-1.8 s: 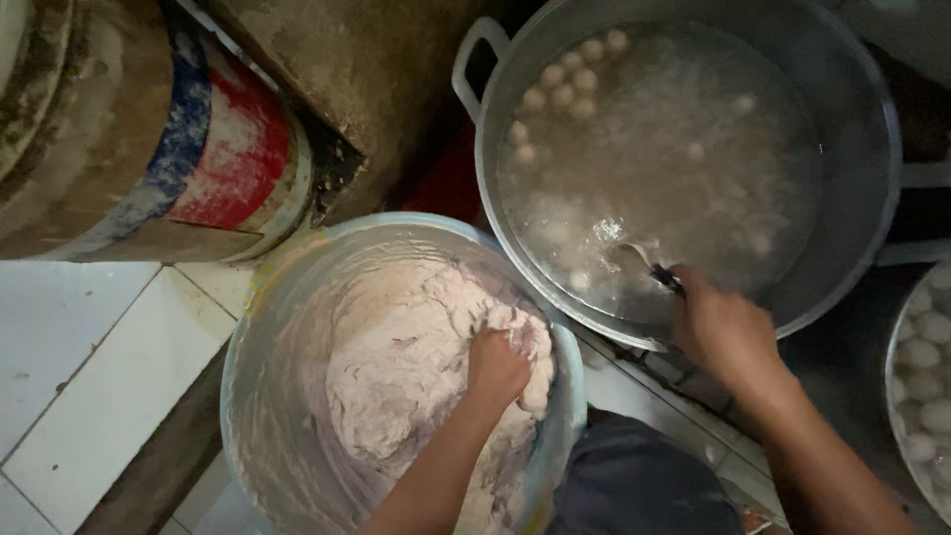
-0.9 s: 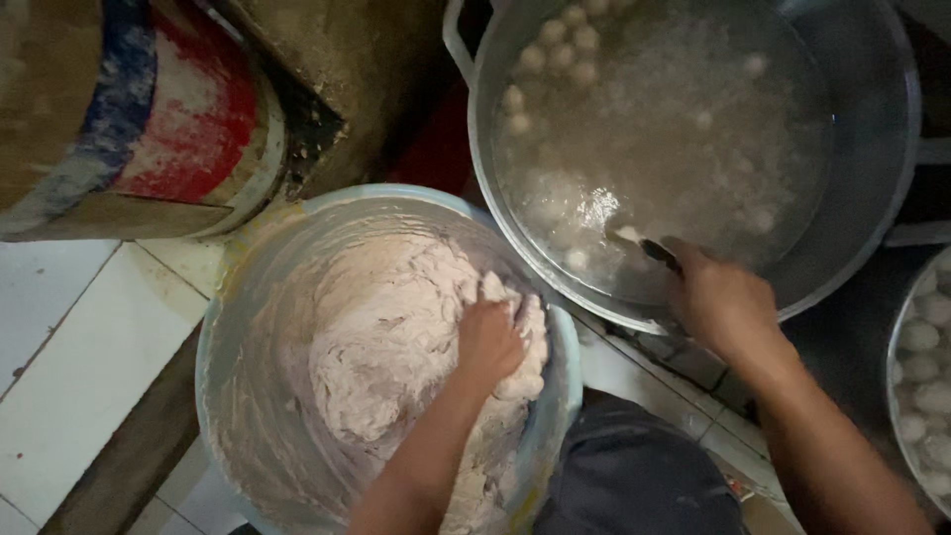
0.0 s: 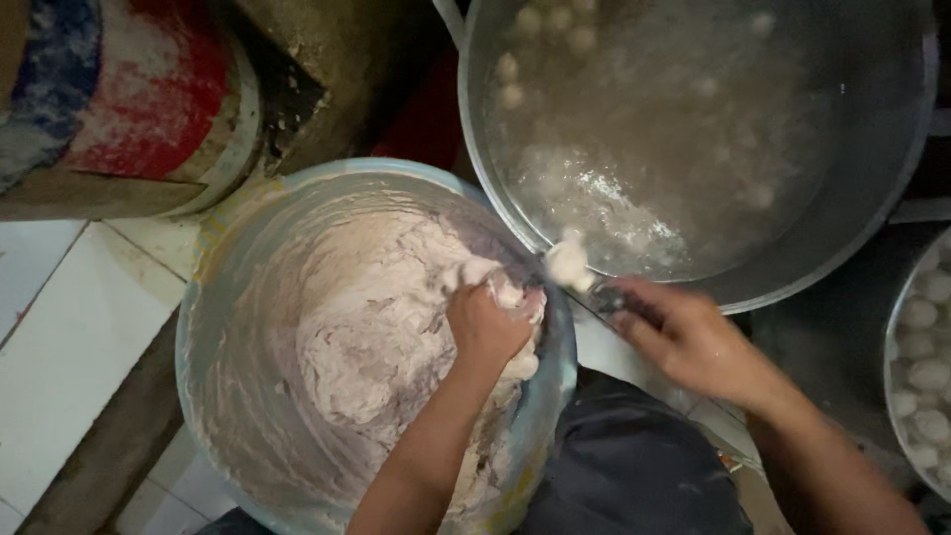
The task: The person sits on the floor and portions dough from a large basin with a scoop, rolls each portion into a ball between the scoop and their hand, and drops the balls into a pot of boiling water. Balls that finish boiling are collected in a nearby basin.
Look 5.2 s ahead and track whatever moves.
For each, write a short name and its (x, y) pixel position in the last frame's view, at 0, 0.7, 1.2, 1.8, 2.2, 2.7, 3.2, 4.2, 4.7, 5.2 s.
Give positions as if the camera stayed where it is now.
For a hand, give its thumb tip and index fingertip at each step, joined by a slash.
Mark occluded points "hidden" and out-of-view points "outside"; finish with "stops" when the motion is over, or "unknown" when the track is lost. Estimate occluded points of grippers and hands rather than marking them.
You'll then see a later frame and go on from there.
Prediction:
small white scoop with black handle: (591, 288) (555, 317) (644, 207) (553, 306) (618, 237) (566, 297) (603, 250) (574, 266) (548, 299) (634, 217)
left hand: (536, 293)/(509, 289) (549, 301)/(531, 292) (492, 245)/(477, 242) (544, 291)/(531, 278) (535, 281)/(511, 285) (541, 291)/(522, 293) (511, 320)/(469, 278) (528, 279)/(511, 289) (536, 290)/(513, 271) (530, 290)/(512, 288)
right hand: (621, 324)/(607, 289) (583, 350)/(561, 308) (670, 245)/(664, 198) (581, 334)/(565, 296) (646, 276)/(636, 233) (587, 328)/(572, 286) (631, 292)/(611, 253) (604, 298)/(592, 272) (586, 327)/(563, 295) (653, 256)/(654, 214)

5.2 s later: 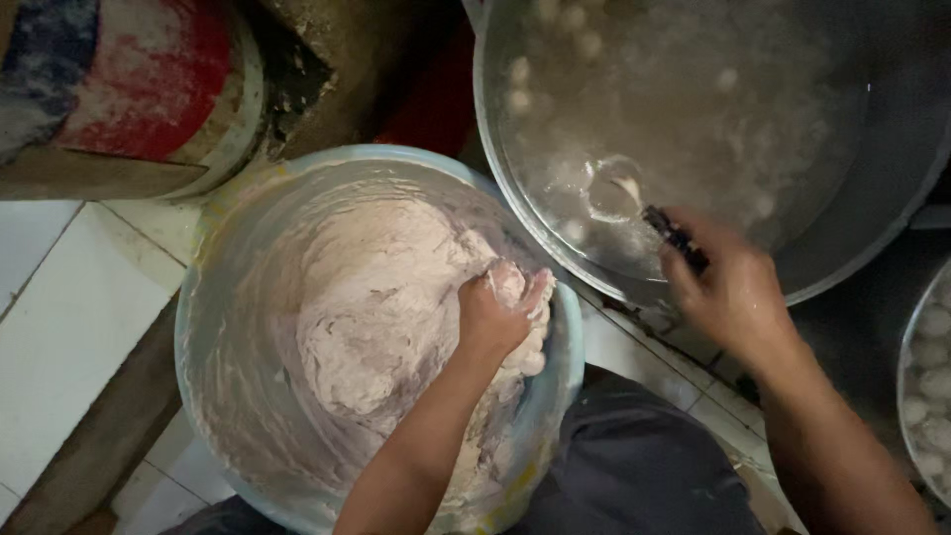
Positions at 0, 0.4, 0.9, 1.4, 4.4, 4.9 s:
small white scoop with black handle: (648, 214) (715, 332) outside hidden hidden hidden
mass of pale pink dough: (401, 312) (399, 331) (406, 293) (440, 273) (408, 310) (404, 336)
left hand: (537, 285)/(518, 282) (455, 297)/(459, 265) (429, 307)/(432, 269) (438, 307)/(441, 274) (414, 356)/(394, 347) (320, 317)/(310, 328)
right hand: (666, 255)/(668, 212) (707, 361)/(721, 333) outside outside unknown

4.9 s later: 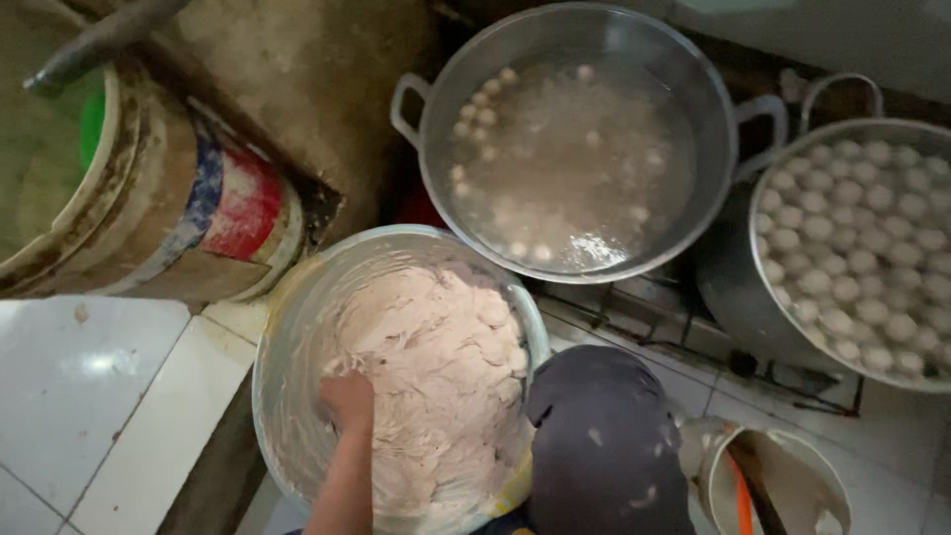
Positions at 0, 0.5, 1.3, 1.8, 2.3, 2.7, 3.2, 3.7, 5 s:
small white scoop with black handle: hidden hidden (532, 289) (523, 246) (508, 267) (547, 254) (531, 281) (570, 229) (551, 275)
mass of pale pink dough: (423, 379) (436, 371) (410, 345) (412, 350) (406, 342) (413, 351) (408, 340) (433, 372) (412, 353)
left hand: (354, 372)/(348, 384) (352, 294)/(340, 281) (510, 295)/(493, 299) (502, 294)/(484, 299) (507, 286)/(495, 292) (505, 295)/(493, 305) (513, 292)/(500, 302) (464, 293)/(435, 288) (515, 306)/(488, 303)

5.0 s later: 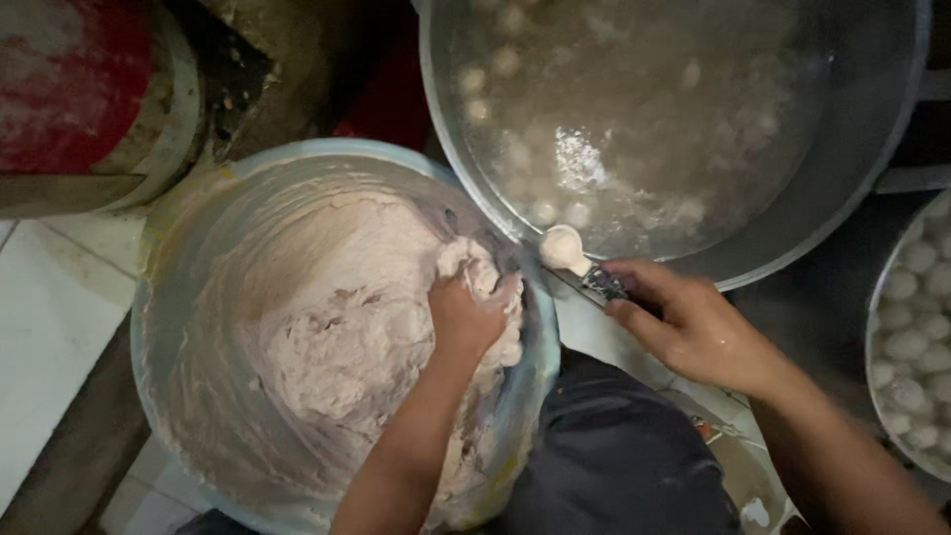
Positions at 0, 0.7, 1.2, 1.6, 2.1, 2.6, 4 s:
small white scoop with black handle: (590, 273) (543, 309) (661, 210) (555, 300) (584, 298) (560, 289) (548, 304)
left hand: (515, 275)/(479, 262) (530, 271)/(510, 280) (513, 272)/(508, 283) (536, 294)/(514, 272) (515, 296)/(495, 282) (522, 294)/(510, 278) (538, 289)/(521, 277)
right hand: (607, 315)/(594, 270) (573, 338)/(550, 301) (674, 259)/(678, 217) (585, 329)/(571, 286) (615, 333)/(587, 300) (590, 327)/(574, 282) (576, 333)/(563, 301)

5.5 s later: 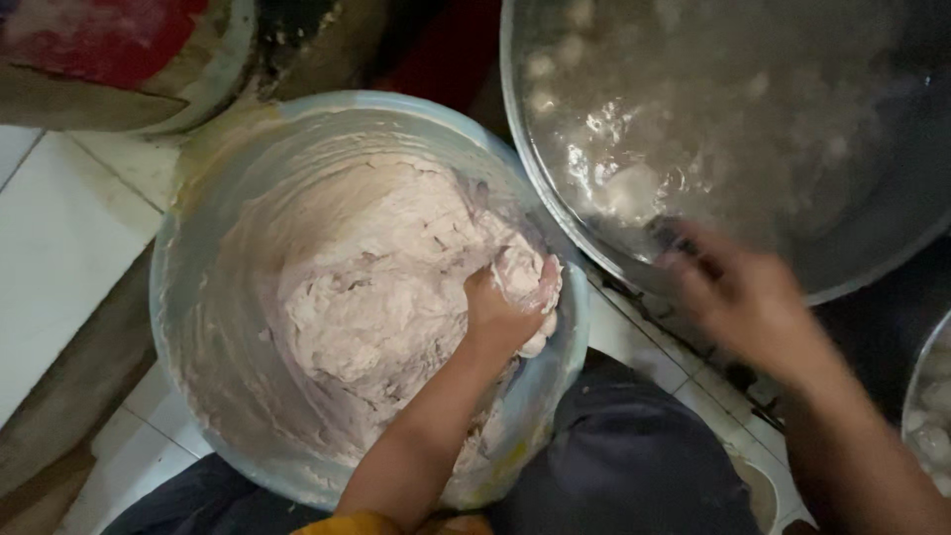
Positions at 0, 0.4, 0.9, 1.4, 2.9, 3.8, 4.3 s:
small white scoop with black handle: (658, 224) (563, 298) (606, 127) (637, 145) (583, 205) (640, 219) (674, 227)
mass of pale pink dough: (394, 285) (390, 287) (413, 287) (401, 283) (397, 283) (412, 296) (398, 284)
left hand: (551, 263)/(537, 269) (549, 277)/(536, 269) (440, 307)/(427, 295) (527, 239)/(514, 234) (523, 240)/(510, 236) (473, 204)/(429, 210) (546, 274)/(535, 254)
right hand: (673, 271)/(672, 227) (589, 335)/(571, 296) (606, 178)/(610, 136) (657, 202)/(652, 182) (611, 251)/(597, 209) (664, 277)/(655, 235) (693, 280)/(688, 244)

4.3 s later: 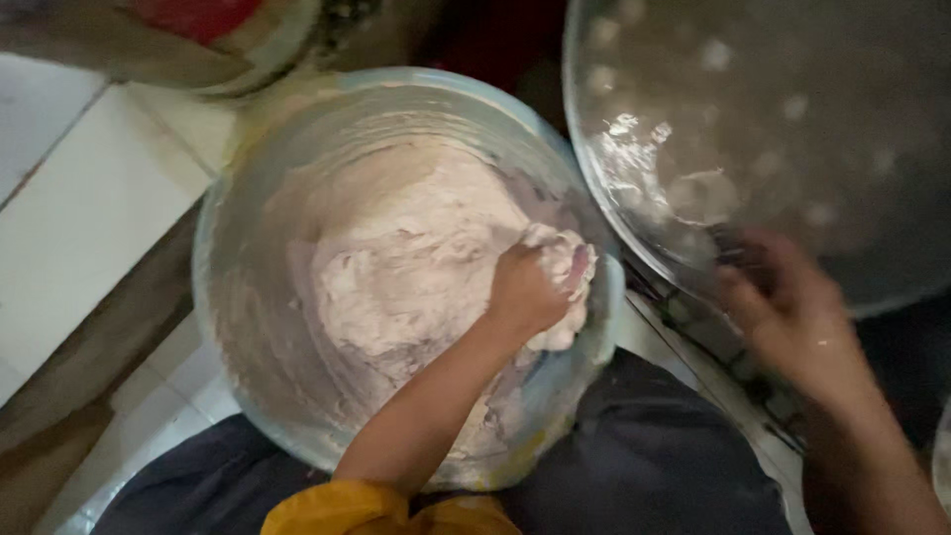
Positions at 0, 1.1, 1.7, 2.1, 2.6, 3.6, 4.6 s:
small white scoop with black handle: (718, 229) (671, 271) (744, 202) (792, 192) (740, 241) (747, 253) (709, 271)
mass of pale pink dough: (431, 265) (434, 259) (444, 281) (443, 271) (452, 276) (455, 270) (449, 265)
left hand: (580, 267)/(570, 246) (605, 275)/(593, 272) (367, 237)/(357, 230) (414, 384)/(400, 362) (581, 256)/(563, 259) (602, 275)/(570, 267) (596, 278)/(572, 282)
right hand: (733, 283)/(729, 247) (693, 318)/(694, 269) (737, 248)/(755, 186) (785, 237)/(805, 194) (751, 289)/(751, 261) (745, 296)/(750, 257) (722, 317)/(719, 277)

